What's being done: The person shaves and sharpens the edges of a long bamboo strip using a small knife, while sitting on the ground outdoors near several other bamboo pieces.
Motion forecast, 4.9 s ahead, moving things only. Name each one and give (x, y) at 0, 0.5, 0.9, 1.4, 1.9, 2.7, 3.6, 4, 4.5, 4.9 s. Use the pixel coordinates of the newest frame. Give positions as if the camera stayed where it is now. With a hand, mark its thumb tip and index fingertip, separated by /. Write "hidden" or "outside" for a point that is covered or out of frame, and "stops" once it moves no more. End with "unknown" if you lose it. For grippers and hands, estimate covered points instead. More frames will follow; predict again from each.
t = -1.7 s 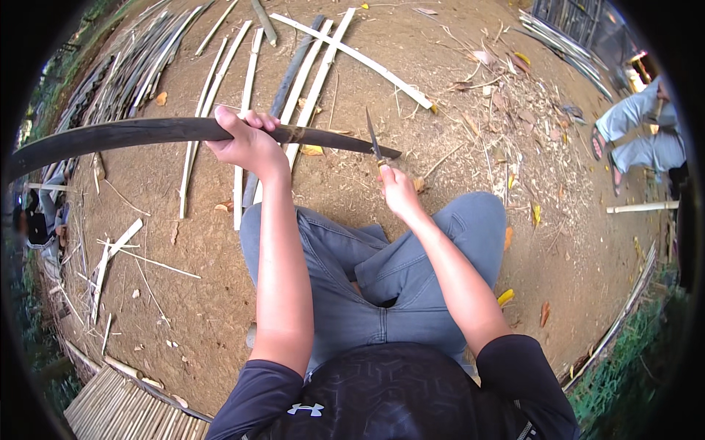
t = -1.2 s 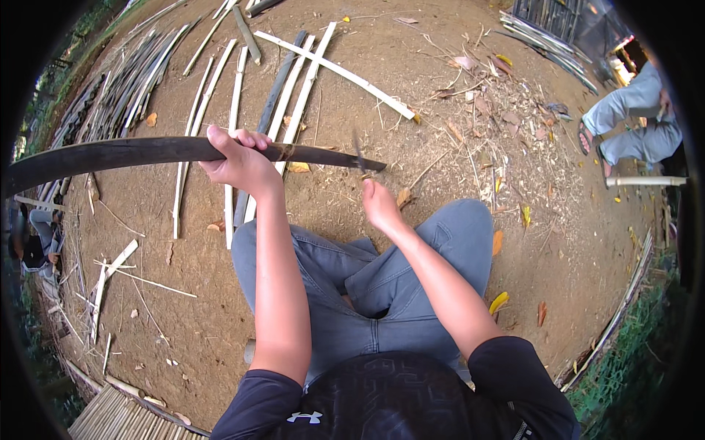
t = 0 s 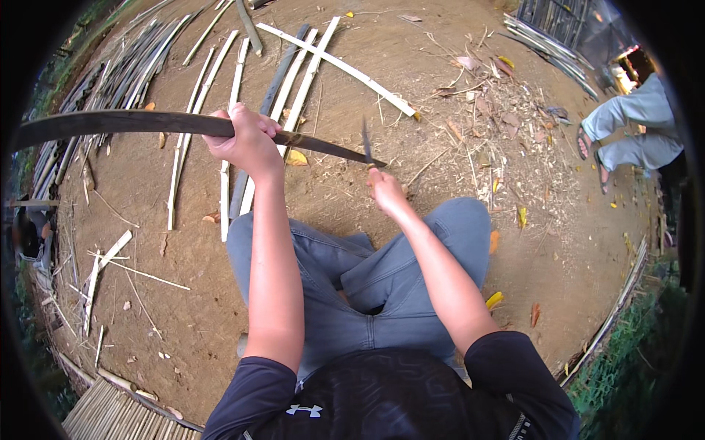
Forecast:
long dark bamboo strip: (201, 124) (198, 124) (200, 138) (196, 150) (201, 146) (201, 145) (206, 134) (199, 142) (200, 139) (202, 134)
small yellow-handled knife: (368, 154) (363, 153) (378, 165) (351, 163) (370, 159) (339, 161) (365, 158) (355, 163) (357, 163) (374, 163)
left hand: (240, 103)/(237, 127) (240, 107)/(233, 124) (219, 114)/(217, 125) (209, 124)/(209, 137) (216, 121)/(216, 135) (217, 117)/(214, 135) (226, 108)/(222, 125) (216, 115)/(213, 130) (216, 112)/(215, 127) (219, 110)/(218, 126)
right hand: (374, 168)/(370, 184) (371, 169)/(368, 176) (378, 177)/(374, 194) (364, 176)/(368, 187) (373, 172)/(372, 189) (354, 178)/(358, 190) (370, 166)/(371, 173) (362, 172)/(366, 176) (362, 175)/(365, 181) (375, 174)/(380, 181)

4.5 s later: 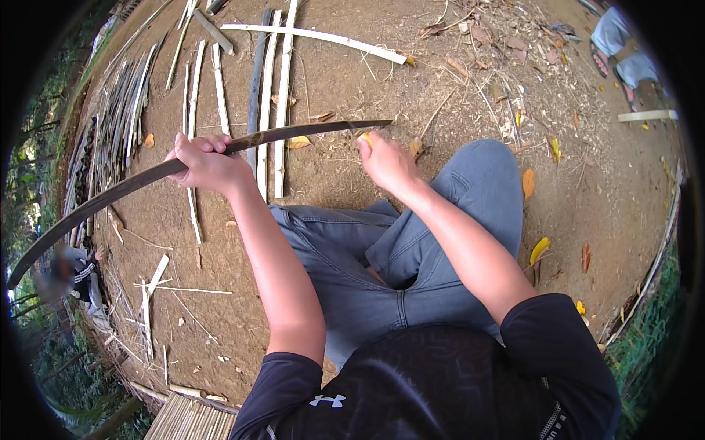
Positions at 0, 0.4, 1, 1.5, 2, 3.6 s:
long dark bamboo strip: (174, 166) (175, 160) (177, 165) (181, 159) (249, 132) (183, 154)
small yellow-handled knife: (356, 129) (375, 124) (377, 127) (386, 127) (385, 128) (395, 127)
left hand: (180, 135)/(184, 150) (182, 132)/(187, 147) (186, 135)/(188, 148) (186, 129)/(198, 143) (193, 116)/(211, 138) (185, 124)/(201, 141)
right hand: (363, 140)/(371, 145) (379, 135)/(388, 140) (380, 138)/(393, 141) (386, 139)/(398, 144) (386, 140)/(396, 144) (394, 136)/(406, 138)

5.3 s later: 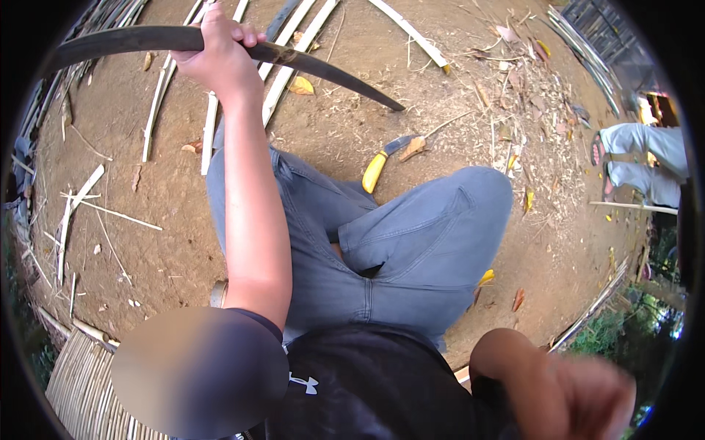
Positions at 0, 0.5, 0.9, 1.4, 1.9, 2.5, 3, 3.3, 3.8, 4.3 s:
long dark bamboo strip: (194, 38) (195, 37) (198, 35) (200, 33) (209, 29) (255, 18) (252, 18) (242, 16) (246, 16) (237, 20)
small yellow-handled knife: (383, 155) (383, 155) (381, 154) (394, 141) (374, 87) (372, 85) (374, 83) (370, 83) (384, 87) (395, 98)
left hand: (215, 7)/(212, 25) (214, 6)/(218, 27) (213, 1)/(217, 22) outside/(215, 22) outside/(229, 18) outside/(270, 9) outside/(257, 5) outside/(259, 4) outside/(262, 6) outside/(249, 5)
right hand: (607, 429)/(628, 409) (438, 154)/(410, 148) (363, 168)/(370, 166) (373, 161)/(373, 160) (385, 99)/(383, 116) (381, 101)/(385, 123) (381, 98)/(390, 114) (376, 98)/(385, 116) (389, 100)/(395, 118) (396, 113)/(400, 128)

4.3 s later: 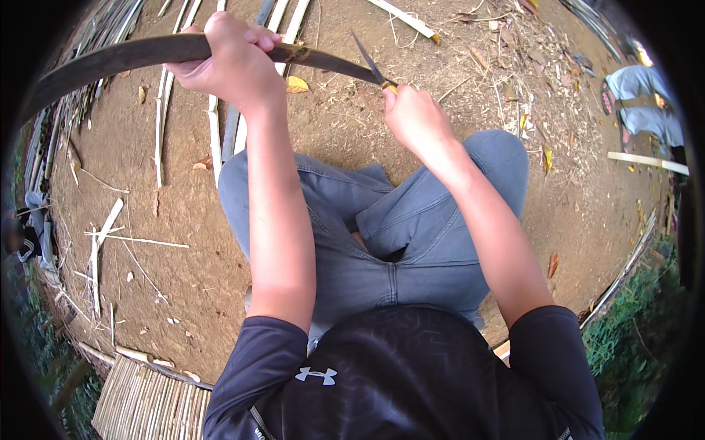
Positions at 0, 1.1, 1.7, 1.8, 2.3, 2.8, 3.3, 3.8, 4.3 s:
long dark bamboo strip: (198, 46) (186, 54) (188, 51) (193, 49) (185, 49) (142, 14) hidden hidden hidden
small yellow-handled knife: (381, 78) (398, 89) (401, 90) (402, 90) (410, 81) (400, 97) (418, 96) (393, 111) (403, 115)
left hand: (228, 16)/(205, 29) (213, 26)/(205, 42) (216, 19)/(203, 34) (219, 16)/(211, 31) (213, 10)/(206, 31) outside/(275, 23) unknown
right hand: (388, 93)/(396, 107) (398, 101)/(402, 115) (403, 102)/(406, 111) (406, 107)/(408, 115) (415, 97)/(416, 112) (409, 116)/(411, 136) (422, 113)/(421, 126) (398, 143)/(396, 154) (406, 135)/(407, 149)

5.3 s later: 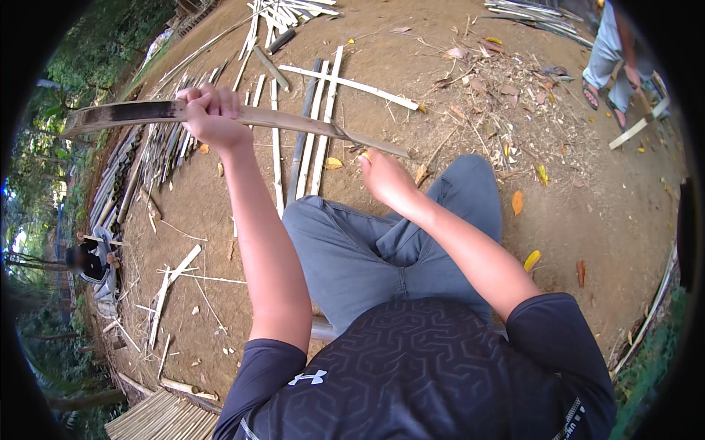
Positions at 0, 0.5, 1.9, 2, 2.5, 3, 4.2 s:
long dark bamboo strip: (245, 114) (236, 124) (248, 105) (249, 106) (206, 67) (221, 85) (211, 96)
small yellow-handled knife: (355, 145) (347, 145) (355, 137) (357, 138) (361, 128) stops
left hand: (208, 95)/(199, 105) (198, 107)/(192, 119) (212, 85)/(204, 94) (213, 86)/(203, 96) (245, 57)/(232, 70) (266, 75)/(250, 88) (248, 88)/(234, 99)
right hand: (364, 160)/(369, 168) (355, 162)/(362, 169) (360, 150)/(367, 161) (366, 149)/(376, 165) (369, 142)/(379, 154) (379, 143)/(389, 161) (373, 132)/(389, 145)

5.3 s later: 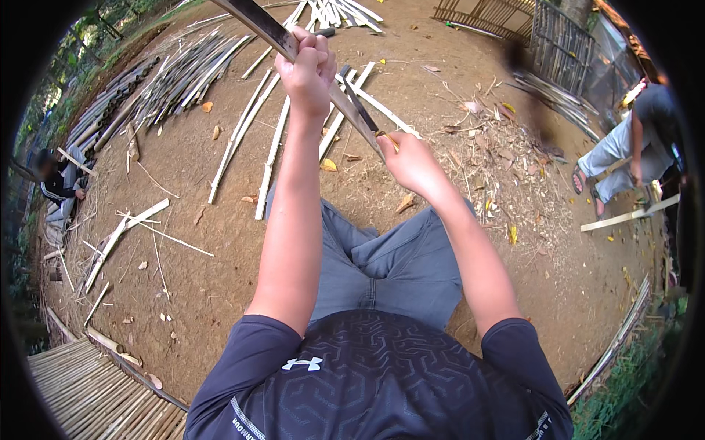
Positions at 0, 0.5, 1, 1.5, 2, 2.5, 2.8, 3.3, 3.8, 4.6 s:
long dark bamboo strip: (286, 44) (282, 42) (281, 46) (300, 82) (319, 66) (362, 60) (361, 60) (322, 67) (296, 77) (285, 90)
small yellow-handled knife: (374, 130) (386, 145) (386, 149) (377, 153) (383, 149) (409, 170) (407, 174) (390, 158) (385, 161) (376, 160)
left hand: (318, 53)/(304, 59) (317, 48)/(303, 55) (316, 53)/(300, 59) (280, 49)/(268, 53) (297, 28)/(287, 31) (349, 19)/(335, 21) (349, 19)/(333, 22) (300, 30)/(288, 35) (272, 44)/(258, 53) (249, 53)/(240, 60)
right hand: (384, 138)/(388, 152) (392, 150)/(397, 163) (392, 160)/(397, 171) (385, 162)/(387, 176) (389, 156)/(391, 167) (411, 172)/(415, 184) (412, 179)/(414, 189) (394, 169)/(396, 179) (392, 171)/(391, 178) (383, 170)/(384, 177)

